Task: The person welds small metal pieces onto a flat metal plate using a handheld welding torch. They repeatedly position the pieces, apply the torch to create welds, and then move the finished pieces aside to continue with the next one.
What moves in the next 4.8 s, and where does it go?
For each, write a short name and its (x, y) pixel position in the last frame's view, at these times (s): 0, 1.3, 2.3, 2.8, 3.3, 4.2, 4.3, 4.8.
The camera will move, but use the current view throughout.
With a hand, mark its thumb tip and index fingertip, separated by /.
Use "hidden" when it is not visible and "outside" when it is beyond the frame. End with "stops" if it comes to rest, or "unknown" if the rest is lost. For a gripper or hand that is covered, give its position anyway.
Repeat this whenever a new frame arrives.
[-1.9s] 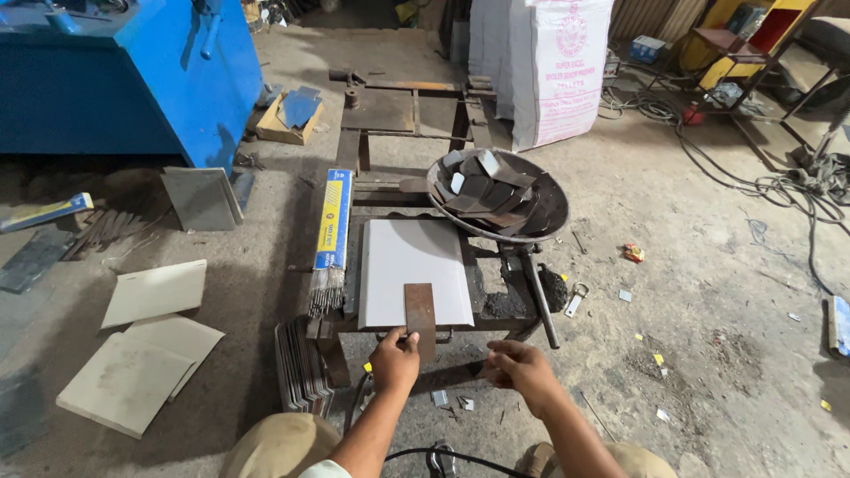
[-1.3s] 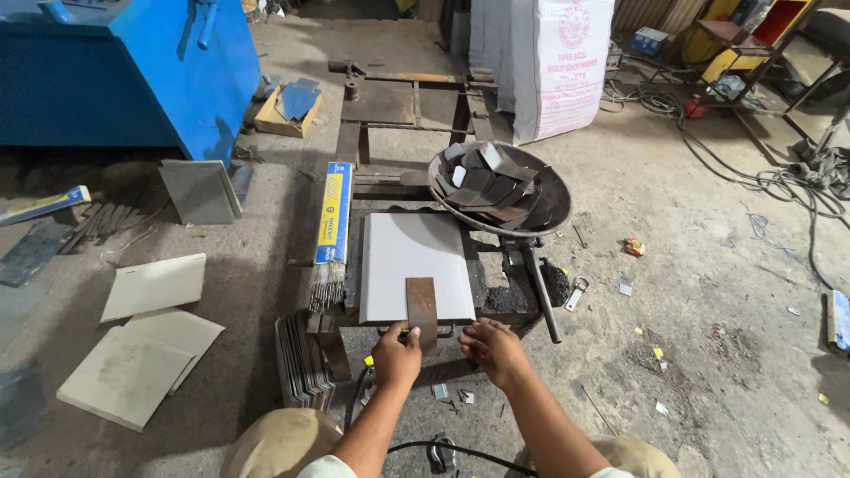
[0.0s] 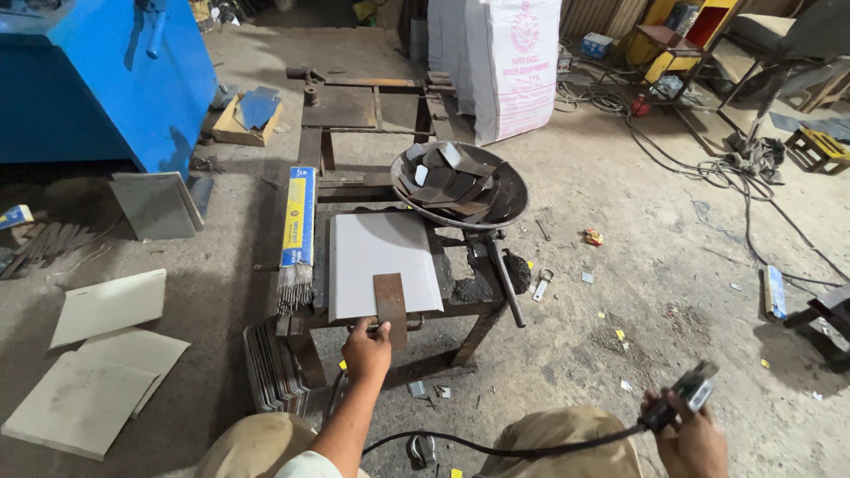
black welding electrode holder: (680, 396) (474, 362) (515, 346) (512, 345) (514, 343) (502, 345) stops
left hand: (387, 319)/(376, 316) (391, 326)/(373, 341) (390, 325)/(373, 339) (388, 326)/(371, 342) (386, 321)/(368, 334) (387, 323)/(368, 340) stops
right hand: (672, 393)/(677, 377) (458, 393)/(485, 328) (487, 363)/(513, 336) (488, 355)/(505, 338) (494, 352)/(505, 339) (477, 365)/(508, 331) (474, 368)/(508, 333) (475, 366)/(505, 337)

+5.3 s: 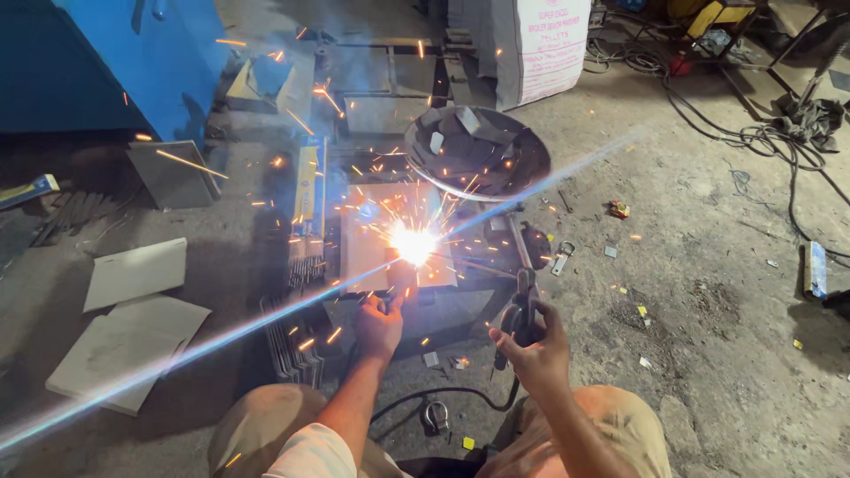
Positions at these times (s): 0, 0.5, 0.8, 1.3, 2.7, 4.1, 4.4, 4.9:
black welding electrode holder: (519, 315) (519, 317) (572, 318) (485, 350) (420, 367) (415, 367) (414, 364) (415, 358)
rusty flat metal strip: (402, 281) (405, 281) (406, 281) (424, 277) (455, 271) stops
left hand: (401, 295)/(384, 314) (401, 295)/(383, 313) (407, 292)/(387, 311) (427, 299)/(417, 310) (457, 296)/(434, 313) (454, 294)/(435, 306) stops
right hand: (496, 333)/(524, 307) (501, 327)/(517, 312) (599, 303)/(569, 299) (481, 363)/(491, 320) (438, 391)/(427, 359) (434, 392)/(426, 358) (434, 389)/(425, 353) (440, 384)/(427, 347)

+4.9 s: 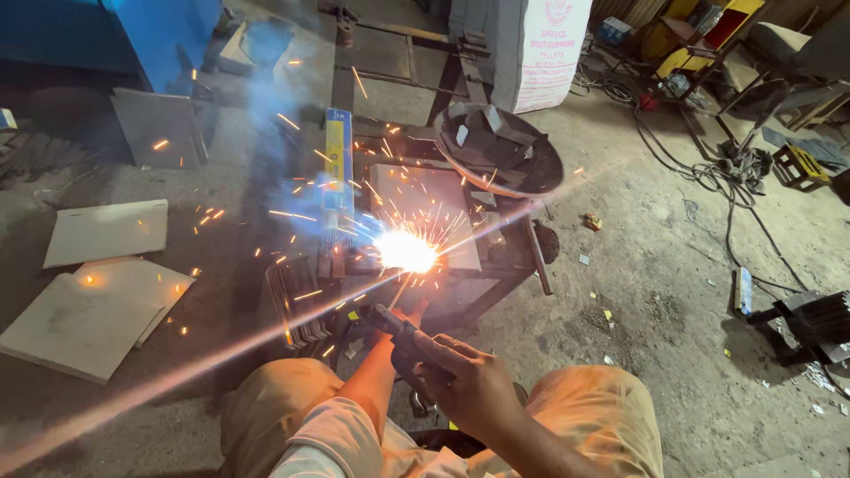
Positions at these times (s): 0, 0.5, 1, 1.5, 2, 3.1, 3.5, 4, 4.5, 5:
black welding electrode holder: (401, 341) (409, 345) (547, 317) (493, 316) (481, 312) stops
rusty flat metal strip: (429, 267) (418, 266) (408, 264) (387, 262) stops
left hand: (426, 291)/(408, 297) (417, 301)/(400, 304) (406, 327)/(403, 294) (376, 336)/(375, 293) (371, 337)/(369, 291) (379, 348)/(366, 293) (375, 352)/(366, 295) stops
right hand: (422, 368)/(414, 332) (433, 354)/(436, 324) (536, 320)/(552, 306) (465, 338)/(507, 300) (457, 336)/(489, 300) (459, 333)/(479, 306) stops

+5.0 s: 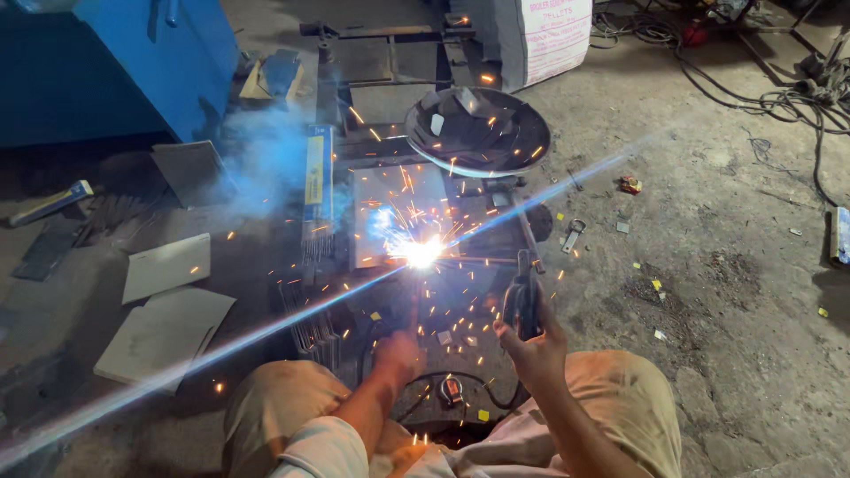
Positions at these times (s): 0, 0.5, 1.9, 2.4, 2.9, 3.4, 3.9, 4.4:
black welding electrode holder: (522, 297) (554, 287) (452, 308) (435, 298) (443, 292) (449, 289) (448, 296) (445, 296)
rusty flat metal strip: (412, 264) (411, 261) hidden hidden (429, 261) stops
right hand: (500, 325)/(522, 289) (537, 308)/(545, 284) (454, 324)/(444, 295) (457, 321)/(445, 296) (465, 318)/(458, 289) (468, 316)/(465, 285) (469, 324)/(465, 295) (464, 323)/(453, 289)

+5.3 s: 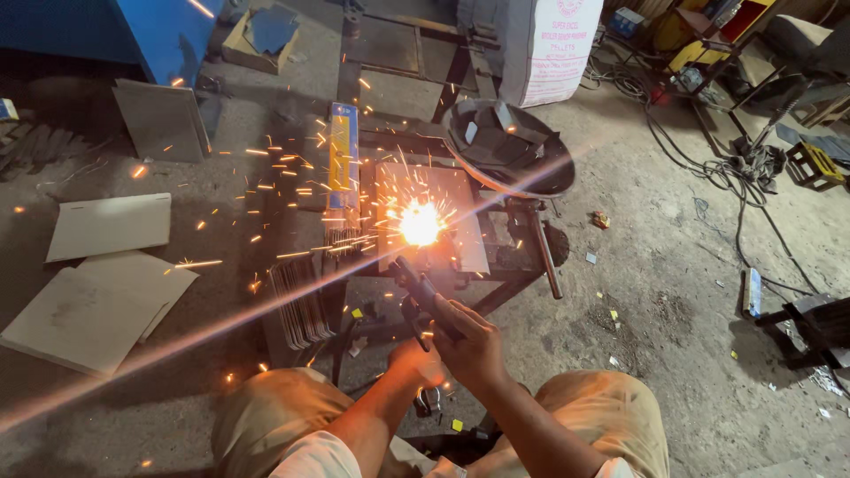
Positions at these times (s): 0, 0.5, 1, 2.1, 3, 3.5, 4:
black welding electrode holder: (420, 295) (419, 320) (415, 318) (415, 319) (417, 314) (462, 301) (494, 290)
left hand: (448, 366)/(436, 352) (446, 381)/(444, 371) (443, 378)/(443, 366) (443, 382)/(446, 371) (440, 376)/(439, 368) (421, 360)/(418, 310) (386, 364)/(388, 307)
right hand: (434, 327)/(439, 296) (437, 349)/(437, 321) (435, 346)/(432, 321) (432, 347)/(433, 319) (434, 344)/(434, 313) (458, 320)/(466, 290) (463, 314)/(510, 279)

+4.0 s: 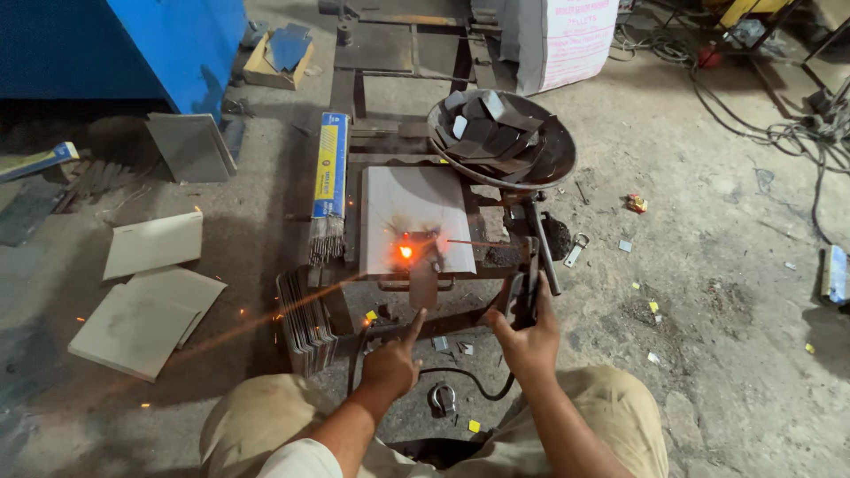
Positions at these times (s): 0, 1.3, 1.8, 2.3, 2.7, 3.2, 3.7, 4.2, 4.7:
black welding electrode holder: (523, 285) (493, 293) (490, 291) (487, 288) (484, 289) (484, 288) (490, 285) (488, 290) (496, 283)
left hand: (420, 365)/(419, 308) (394, 373)/(395, 315) (389, 380)/(391, 325) (388, 380)/(388, 325) (387, 380)/(388, 325) (388, 380)/(389, 325) (386, 380)/(389, 325) (388, 378)/(390, 325) (405, 345)/(395, 325)
right hand: (491, 312)/(540, 273) (466, 316)/(498, 276) (464, 312)/(503, 273) (461, 312)/(489, 280) (457, 312)/(493, 271) (459, 311)/(493, 271) (464, 309)/(501, 271) (463, 311)/(490, 271) (473, 303)/(492, 280)

